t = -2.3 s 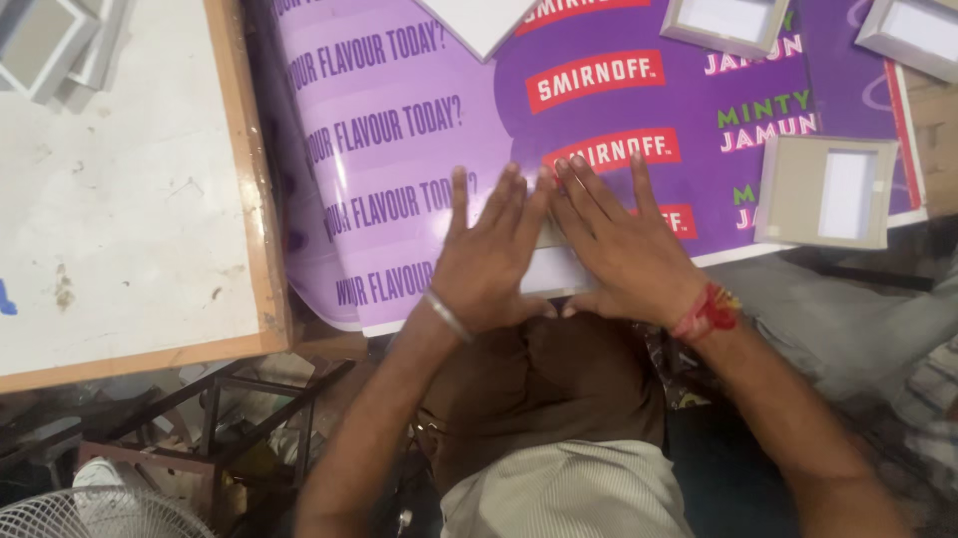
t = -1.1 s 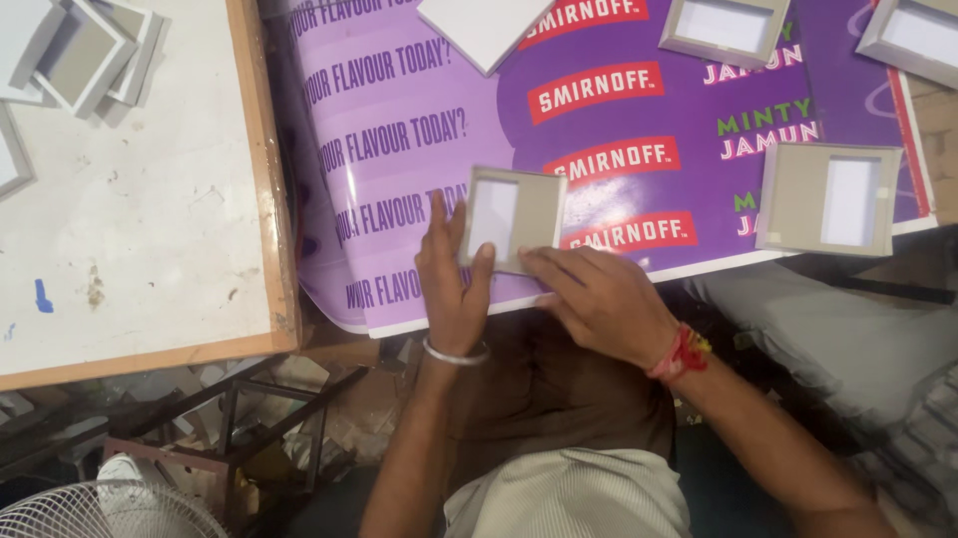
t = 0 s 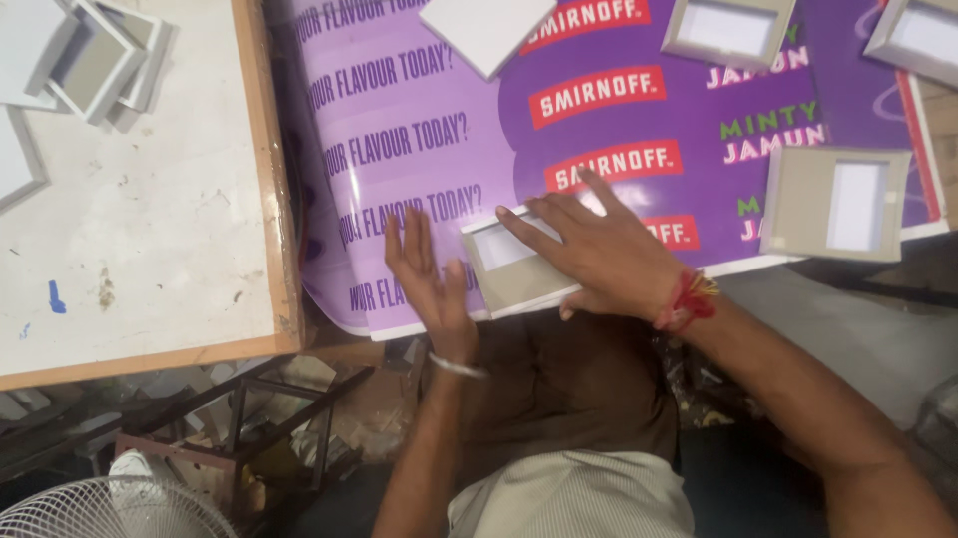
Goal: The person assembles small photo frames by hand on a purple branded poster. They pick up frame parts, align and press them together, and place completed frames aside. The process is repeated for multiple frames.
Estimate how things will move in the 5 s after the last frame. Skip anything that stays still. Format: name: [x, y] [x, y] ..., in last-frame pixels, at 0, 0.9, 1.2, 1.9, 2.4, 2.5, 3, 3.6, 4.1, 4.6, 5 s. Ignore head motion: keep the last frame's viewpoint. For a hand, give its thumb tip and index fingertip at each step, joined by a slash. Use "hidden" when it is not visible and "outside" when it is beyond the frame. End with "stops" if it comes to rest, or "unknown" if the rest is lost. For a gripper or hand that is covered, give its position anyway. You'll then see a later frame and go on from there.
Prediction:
small grey and white cardboard frame: [521, 262] [545, 260] [540, 264] [540, 264] [540, 264] [543, 264] [519, 284] [509, 274] [542, 314] [548, 328] [549, 356]
left hand: [457, 261]/[392, 220] [608, 206]/[537, 121] [528, 178]/[484, 106] [507, 295]/[459, 218] [507, 228]/[495, 196] [501, 213]/[494, 192] [495, 244]/[505, 223] [540, 335]/[526, 270] [553, 346]/[529, 277] [567, 356]/[550, 283] [562, 353]/[562, 290]
right hand: [566, 320]/[504, 210] [545, 218]/[557, 138] [630, 206]/[595, 114] [571, 337]/[599, 211] [558, 245]/[563, 207] [558, 215]/[560, 193] [575, 254]/[563, 227] [557, 336]/[543, 314] [566, 354]/[559, 315] [566, 358]/[568, 322] [569, 373]/[603, 296]

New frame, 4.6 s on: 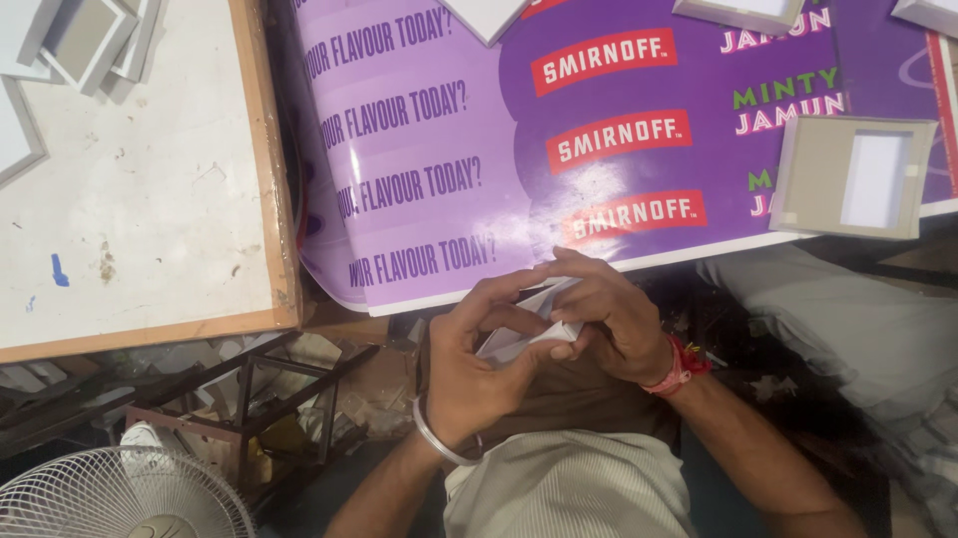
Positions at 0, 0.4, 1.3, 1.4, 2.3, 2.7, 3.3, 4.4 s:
small grey and white cardboard frame: [531, 323] [531, 352] [553, 335] [571, 332] outside outside hidden hidden
small grey and white cardboard frame: [928, 12] [928, 12] [928, 12] [928, 12] [928, 12] outside [554, 225] [562, 239]
left hand: [557, 348]/[539, 272] [552, 343]/[553, 278] [549, 373]/[567, 335] [554, 374]/[561, 334] [581, 243]/[609, 213] [567, 214]/[574, 206] [435, 174]/[437, 123] [479, 211]/[466, 190]
right hand: [557, 349]/[560, 311] [560, 364]/[594, 286] [575, 360]/[565, 323] [568, 365]/[566, 328] [844, 265]/[890, 236] [915, 43]/outside [527, 295]/[525, 245] [632, 218]/[670, 143]

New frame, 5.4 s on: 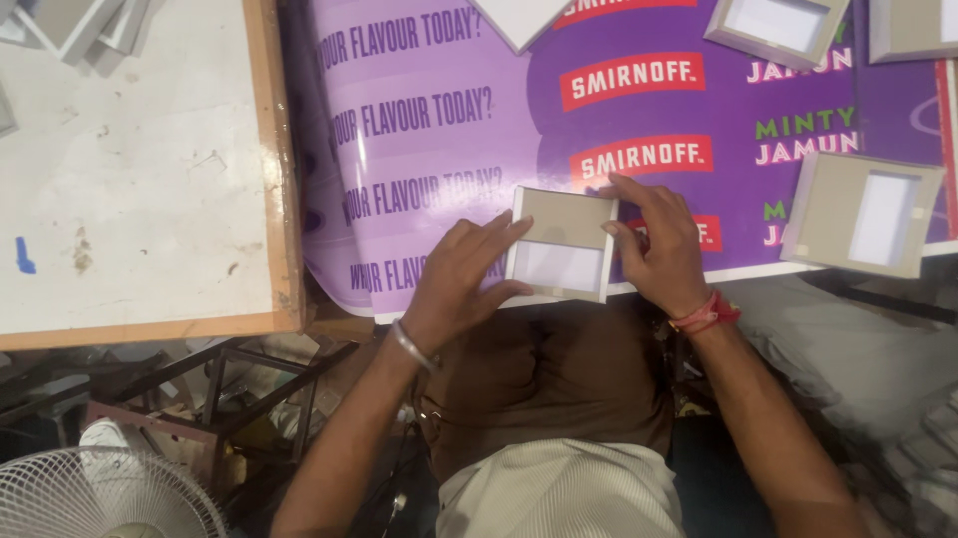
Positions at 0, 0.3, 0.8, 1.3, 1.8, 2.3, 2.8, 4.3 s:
small grey and white cardboard frame: [561, 245] [559, 251] [549, 237] [520, 239] [528, 244] [523, 236] [517, 236] [527, 230]
left hand: [524, 291]/[524, 219] [520, 269]/[526, 213] [490, 293]/[454, 249] [510, 257]/[449, 199] [560, 289]/[523, 204] [480, 219]/[468, 228] [482, 237]/[467, 245] [517, 291]/[490, 171]
right hand: [605, 222]/[613, 175] [590, 300]/[602, 200] [561, 294]/[613, 215] [540, 272]/[579, 181] [552, 291]/[557, 202] [512, 253]/[530, 152] [499, 255]/[510, 172] [508, 252]/[517, 151]

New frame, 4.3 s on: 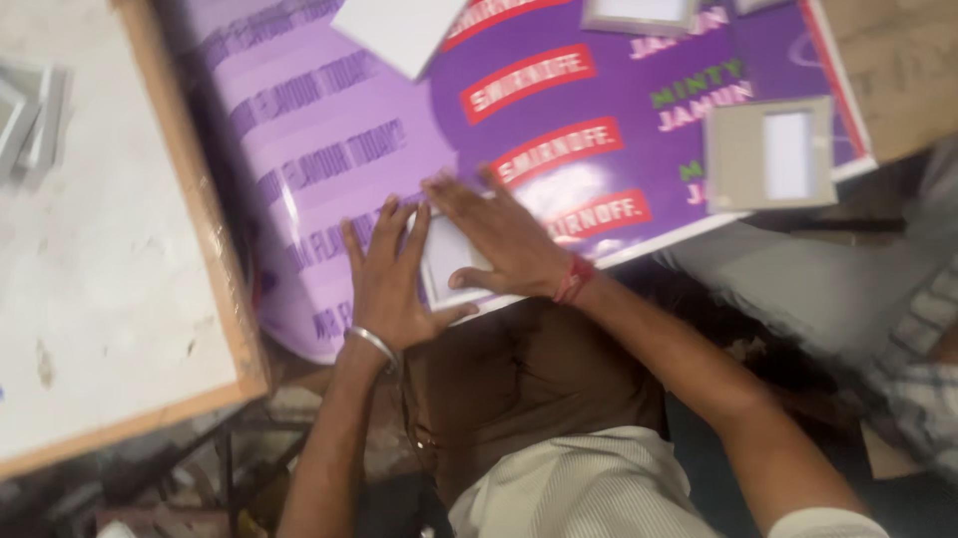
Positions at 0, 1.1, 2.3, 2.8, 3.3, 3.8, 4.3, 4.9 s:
small grey and white cardboard frame: [641, 10] [540, 143] [512, 222] [512, 218] [486, 234] [485, 245] [509, 231] [498, 245]
left hand: [476, 309]/[421, 205] [450, 199]/[424, 171] [564, 281]/[505, 161] [531, 271]/[477, 215] [450, 217]/[393, 165] [488, 260]/[460, 198] [500, 253]/[450, 185] [471, 252]/[397, 195]
right hand: [449, 276]/[438, 181] [509, 193]/[498, 168] [525, 265]/[506, 179] [505, 279]/[516, 161] [526, 309]/[495, 250] [523, 293]/[475, 200] [517, 293]/[477, 203] [516, 316]/[484, 216]

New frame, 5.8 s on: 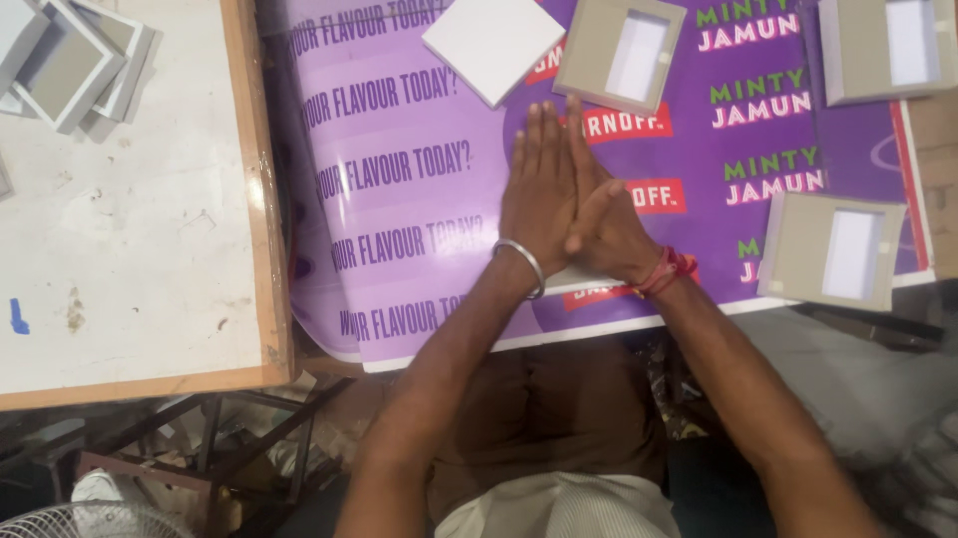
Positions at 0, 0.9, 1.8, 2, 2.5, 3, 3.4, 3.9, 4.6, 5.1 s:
small grey and white cardboard frame: [569, 244] [568, 268] [564, 269] [582, 279] outside hidden hidden hidden hidden hidden
small grey and white cardboard frame: [889, 45] [889, 45] [889, 45] [889, 45] [889, 45] [844, 44] [598, 241] [569, 282] [567, 271] [581, 270]
left hand: [615, 177]/[559, 107] [592, 308]/[532, 224] [582, 303]/[525, 213] [580, 320]/[519, 211] [629, 206]/[602, 81] [603, 337]/[609, 247] [540, 261]/[505, 215] [548, 298]/[483, 225] [606, 333]/[558, 237] [605, 325]/[576, 216]
right hand: [564, 238]/[587, 108] [559, 293]/[581, 201] [553, 301]/[577, 221] [614, 287]/[624, 219] [711, 237]/[712, 206] [749, 104]/[850, 38] [561, 292]/[582, 248] [558, 321]/[607, 246] [554, 303]/[594, 196] [548, 304]/[595, 182]

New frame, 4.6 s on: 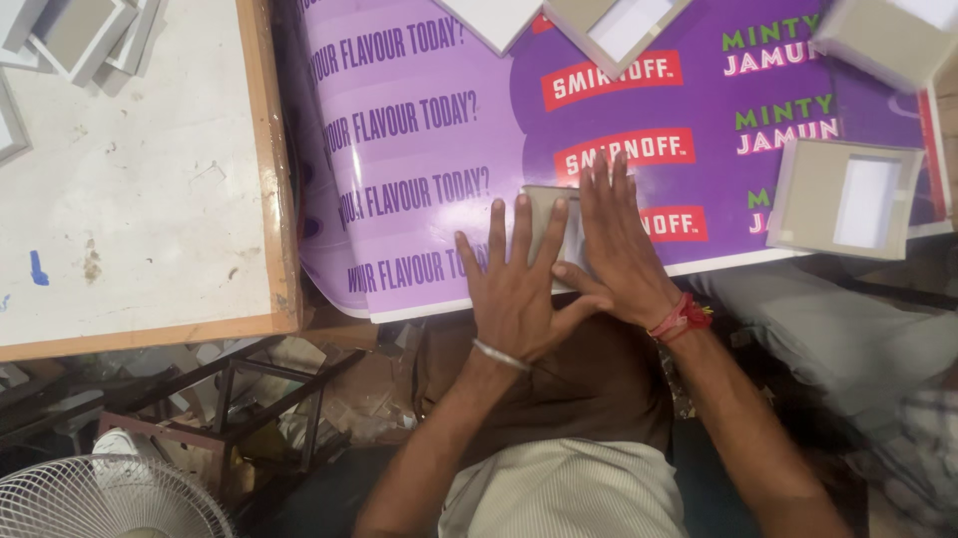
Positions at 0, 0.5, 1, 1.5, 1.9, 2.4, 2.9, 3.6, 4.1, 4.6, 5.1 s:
small grey and white cardboard frame: [566, 239] [580, 244] [584, 234] [586, 233] [595, 230] [583, 243] stops
left hand: [605, 303]/[558, 208] [603, 294]/[576, 187] [524, 242]/[517, 242] [531, 277]/[518, 273] [540, 232]/[534, 226] [552, 235]/[540, 183] [554, 237]/[539, 192] stops
right hand: [553, 274]/[594, 168] [548, 275]/[594, 155] [551, 271]/[582, 159] [550, 272]/[576, 161] [543, 272]/[575, 159] [643, 224]/[687, 158] [618, 210]/[628, 181] [620, 241]/[621, 228] [609, 239]/[623, 223] [604, 265]/[614, 186] [597, 254]/[604, 186]

